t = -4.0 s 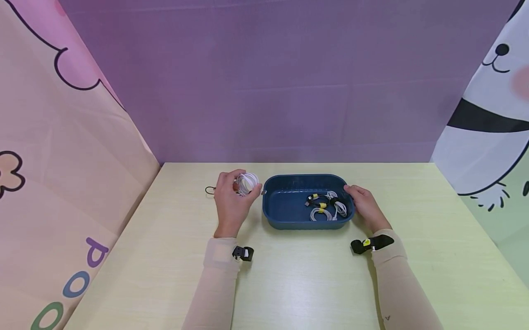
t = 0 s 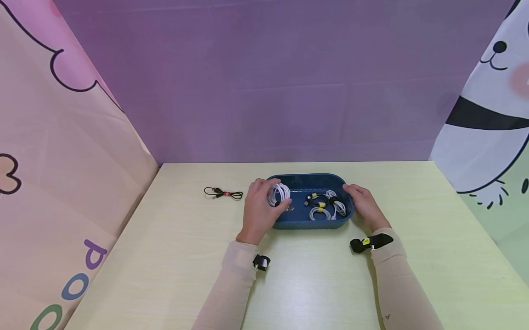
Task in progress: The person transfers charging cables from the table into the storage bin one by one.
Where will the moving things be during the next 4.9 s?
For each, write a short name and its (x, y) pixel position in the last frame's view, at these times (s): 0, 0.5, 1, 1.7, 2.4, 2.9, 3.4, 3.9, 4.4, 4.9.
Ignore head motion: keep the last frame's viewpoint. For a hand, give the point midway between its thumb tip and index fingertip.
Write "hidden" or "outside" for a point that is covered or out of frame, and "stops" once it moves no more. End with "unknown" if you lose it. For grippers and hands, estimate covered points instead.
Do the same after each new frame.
white coiled charging cable: (279, 195) (281, 198) (282, 201) (283, 202) (288, 202) (290, 204) (289, 206) stops
left hand: (277, 190) (279, 193) (281, 196) (281, 198) (286, 200) (288, 202) (288, 205) stops

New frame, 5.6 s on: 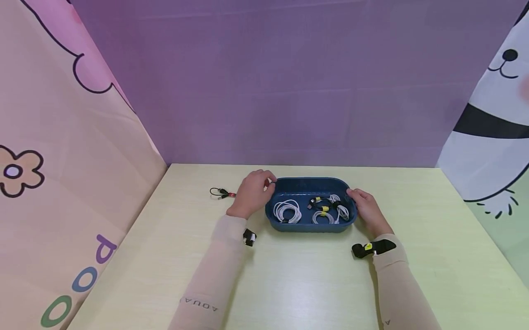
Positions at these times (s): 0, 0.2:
left hand: (267, 183) (249, 181)

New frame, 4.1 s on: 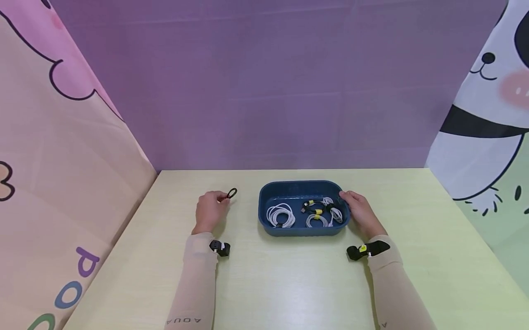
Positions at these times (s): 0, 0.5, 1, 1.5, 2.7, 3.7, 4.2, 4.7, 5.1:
black cable with red tie: (226, 197) (225, 193) (227, 190) (229, 187) (234, 186) (237, 186) stops
left hand: (223, 197) (223, 194) (224, 191) (226, 188) (231, 186) (233, 186) stops

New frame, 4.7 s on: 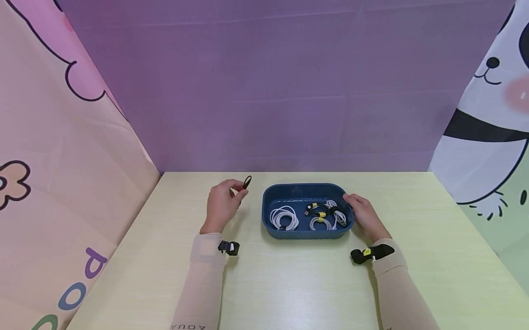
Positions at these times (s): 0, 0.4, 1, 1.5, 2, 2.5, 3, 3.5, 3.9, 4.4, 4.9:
black cable with red tie: (244, 188) (245, 187) (247, 187) (248, 187) (249, 187) (250, 187) (250, 186) (253, 186) stops
left hand: (240, 188) (241, 187) (242, 187) (243, 187) (245, 187) (246, 187) (246, 187) (249, 187) stops

